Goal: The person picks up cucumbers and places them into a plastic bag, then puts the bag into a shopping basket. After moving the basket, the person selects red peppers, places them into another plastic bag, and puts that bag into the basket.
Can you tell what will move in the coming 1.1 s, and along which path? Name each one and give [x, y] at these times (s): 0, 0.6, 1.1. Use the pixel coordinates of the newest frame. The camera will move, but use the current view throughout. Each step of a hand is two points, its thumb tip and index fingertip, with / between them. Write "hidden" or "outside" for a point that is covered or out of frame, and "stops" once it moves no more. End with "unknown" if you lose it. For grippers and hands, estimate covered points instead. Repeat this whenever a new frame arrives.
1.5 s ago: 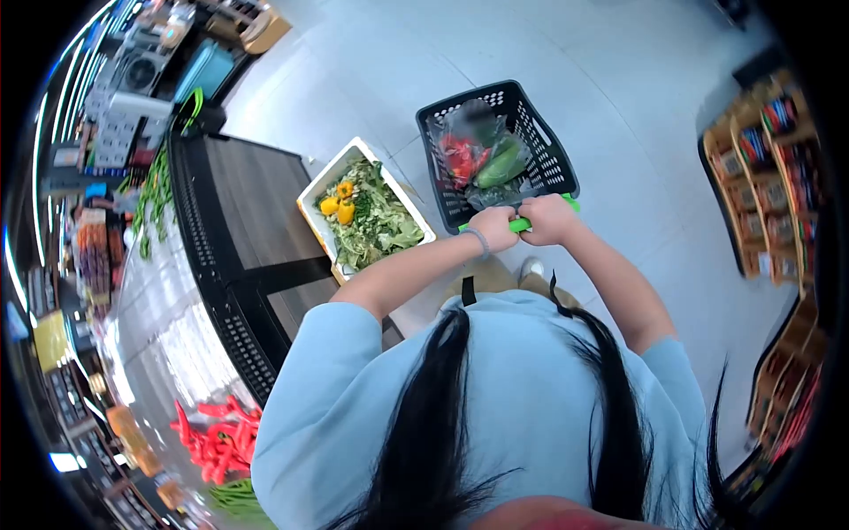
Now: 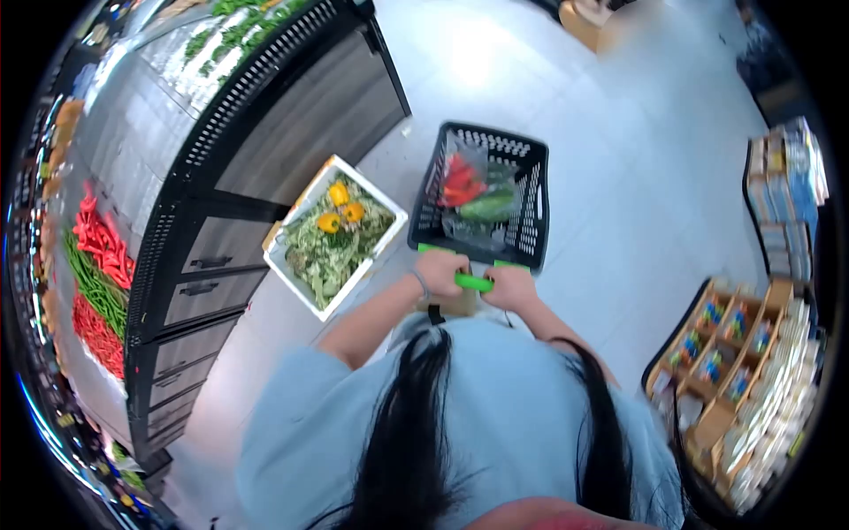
black shopping basket with green handle: [480, 199] [480, 69] outside
left hand: [460, 286]/[461, 275] [484, 128]/[483, 122] [469, 35]/[462, 34]
right hand: [486, 289]/[490, 284] [509, 132]/[516, 128] [490, 30]/[493, 28]

